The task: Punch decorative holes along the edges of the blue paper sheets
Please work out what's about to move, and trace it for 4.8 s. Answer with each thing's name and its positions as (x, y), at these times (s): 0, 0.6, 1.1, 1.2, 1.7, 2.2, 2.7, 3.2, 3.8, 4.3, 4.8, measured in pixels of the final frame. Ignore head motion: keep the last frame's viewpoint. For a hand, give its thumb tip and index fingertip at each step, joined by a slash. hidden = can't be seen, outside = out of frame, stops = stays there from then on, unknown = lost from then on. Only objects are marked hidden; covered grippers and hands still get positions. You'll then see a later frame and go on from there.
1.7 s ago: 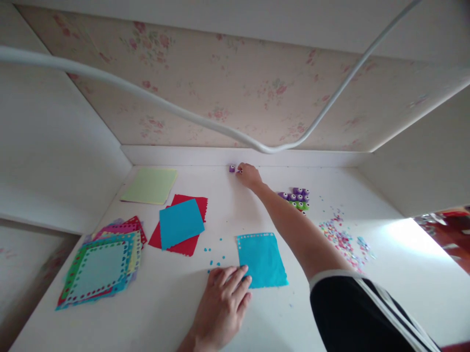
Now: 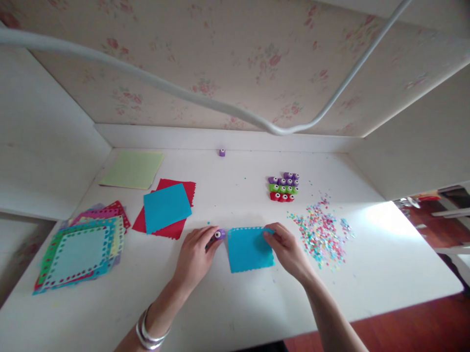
blue paper sheet with punched holes: (250, 248) (251, 247) (250, 249) (250, 249) (243, 250) (242, 255) (242, 255) (241, 253) (240, 248) (240, 248) (243, 250)
purple craft punch: (220, 235) (220, 236) (221, 236) (221, 236) (224, 239) (224, 239) (224, 239) (222, 237) (213, 243) (205, 248) (235, 235)
left hand: (220, 240)/(221, 228) (220, 240)/(222, 228) (221, 241)/(224, 229) (222, 241)/(224, 229) (219, 244)/(221, 234) (219, 243)/(222, 234) (218, 243)/(223, 234) (229, 232)/(227, 234) (226, 234)/(223, 237) (205, 254)/(209, 240) (220, 255)/(221, 237)
right hand: (266, 232)/(262, 232) (261, 226)/(259, 228) (260, 227)/(257, 229) (259, 227)/(256, 228) (249, 242)/(246, 223) (244, 248)/(239, 231) (244, 248)/(238, 231) (244, 248)/(238, 231) (243, 248)/(239, 233) (240, 249)/(233, 234) (242, 236)/(235, 233)

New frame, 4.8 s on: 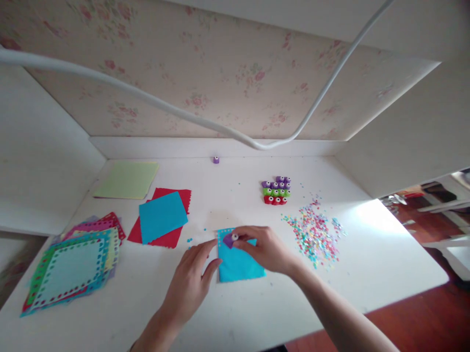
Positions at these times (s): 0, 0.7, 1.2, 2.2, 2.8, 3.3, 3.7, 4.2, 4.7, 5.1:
blue paper sheet with punched holes: (241, 255) (241, 255) (241, 255) (241, 255) (243, 251) (237, 272) (242, 257) (241, 254) (241, 257) (236, 258)
purple craft punch: (231, 240) (277, 179) stops
purple craft punch: (216, 159) (216, 159) (216, 159) (208, 244) (211, 244) (208, 246) (209, 245) (209, 246) (212, 249) (213, 251)
left hand: (217, 260)/(218, 242) (210, 255)/(215, 248) (208, 256)/(215, 252) (199, 258)/(204, 247) (211, 249)/(213, 239) (211, 251)/(211, 240) (209, 252)/(209, 240) (208, 252)/(210, 239) (211, 254)/(214, 241) (213, 258)/(215, 243)
right hand: (238, 240)/(230, 237) (274, 177)/(275, 177) (223, 167)/(224, 158) (210, 249)/(198, 238) (254, 244)/(254, 234) (251, 259)/(249, 242) (256, 239)/(254, 237) (252, 236)/(249, 234) (251, 237)/(247, 236) (248, 240)/(245, 232)

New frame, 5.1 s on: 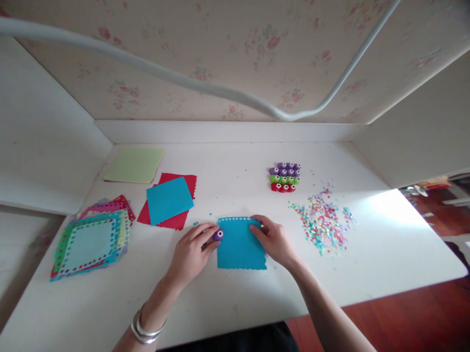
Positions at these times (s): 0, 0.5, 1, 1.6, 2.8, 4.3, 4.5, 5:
purple craft punch: (218, 235) (218, 237) (219, 237) (220, 232) (222, 235) (228, 259) (239, 233) (278, 161)
left hand: (218, 241)/(220, 228) (214, 243)/(219, 231) (214, 242)/(220, 230) (221, 234)/(223, 229) (226, 230)/(222, 238) (225, 263)/(227, 243) (221, 260)/(218, 242) (216, 257)/(218, 257)
right hand: (253, 226)/(251, 218) (244, 247)/(237, 233) (245, 245)/(237, 233) (258, 237)/(258, 217) (272, 235)/(264, 230) (232, 270)/(219, 260) (242, 236)/(236, 229) (278, 159)/(278, 159)

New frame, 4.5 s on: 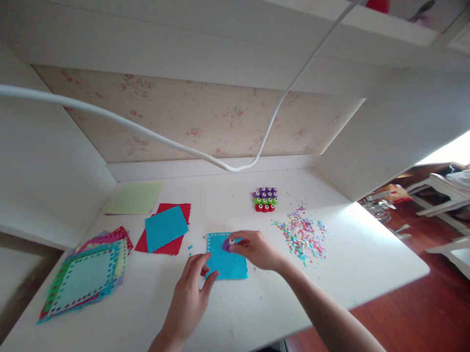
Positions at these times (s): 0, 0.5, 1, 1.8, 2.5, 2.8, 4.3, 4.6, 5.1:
purple craft punch: (228, 244) (259, 186) (255, 186) (257, 190) stops
left hand: (214, 272)/(211, 257) (210, 273)/(212, 275) (210, 274)/(214, 275) (217, 277)/(221, 268) (192, 264)/(199, 278) (196, 263)/(193, 283) (198, 263)/(197, 285) (200, 265)/(198, 286) (201, 266)/(199, 287)
right hand: (231, 246)/(226, 242) (257, 185)/(258, 185) (253, 184)/(255, 187) (241, 253)/(256, 268) (283, 239)/(282, 261) (282, 239)/(284, 259) (266, 244)/(275, 261) stops

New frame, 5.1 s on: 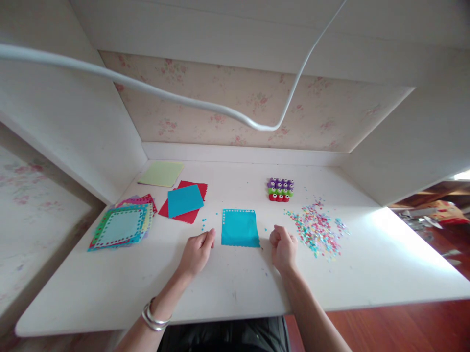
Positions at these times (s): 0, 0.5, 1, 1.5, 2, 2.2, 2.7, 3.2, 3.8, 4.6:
purple craft punch: (278, 180) (278, 180) (278, 180) (278, 180) (278, 180) (278, 180) (278, 180) (278, 178) (245, 167) (234, 163)
purple craft punch: (272, 180) (272, 180) (272, 180) (272, 180) (272, 180) (272, 180) (272, 180) (272, 178) (240, 168) (229, 163)
bunch of purple, green and red craft punches: (281, 190) (281, 190) (281, 190) (281, 190) (281, 190) (281, 190) (281, 190) (278, 188) (246, 176) (237, 171)
red craft punch: (286, 198) (286, 198) (286, 198) (286, 198) (286, 198) (286, 198) (286, 198) (285, 199) (252, 186) (242, 178)
left hand: (214, 231)/(209, 249) (216, 232)/(210, 250) (216, 233)/(211, 251) (216, 234)/(211, 251) (217, 234)/(212, 252) (219, 237)/(213, 255) (259, 219)/(251, 202) (280, 201)/(268, 182) (250, 187)/(241, 171) (226, 185)/(226, 180)
right hand: (275, 226)/(283, 242) (275, 225)/(282, 243) (275, 225)/(282, 243) (274, 225)/(282, 242) (274, 225)/(282, 242) (276, 223)/(281, 241) (299, 191)/(299, 189) (292, 176)/(291, 176) unknown

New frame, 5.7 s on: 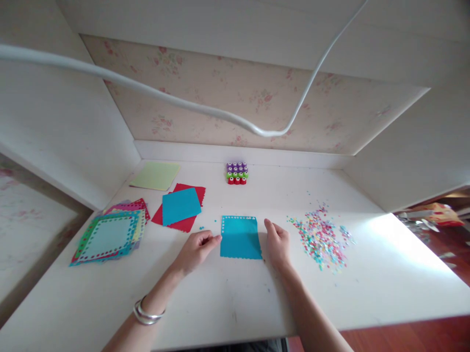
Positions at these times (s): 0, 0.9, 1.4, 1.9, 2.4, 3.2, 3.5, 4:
blue paper sheet with punched holes: (240, 237) (240, 237) (240, 237) (241, 239) (221, 222) (227, 235) (224, 235) (220, 227)
red craft punch: (243, 181) (243, 181) (243, 181) (243, 181) (244, 183) (254, 225) (251, 226) (256, 229)
left hand: (221, 237)/(204, 248) (224, 236)/(210, 248) (227, 228)/(213, 240) (228, 237)/(234, 228) (215, 234)/(224, 228) (220, 232)/(213, 218) (215, 232)/(209, 214) (218, 227)/(213, 226)
right hand: (266, 221)/(275, 238) (274, 219)/(275, 238) (276, 217)/(271, 234) (258, 216)/(255, 208) (247, 189)/(242, 184) (252, 230)/(253, 220) (250, 232)/(251, 221) (256, 235)/(254, 225)

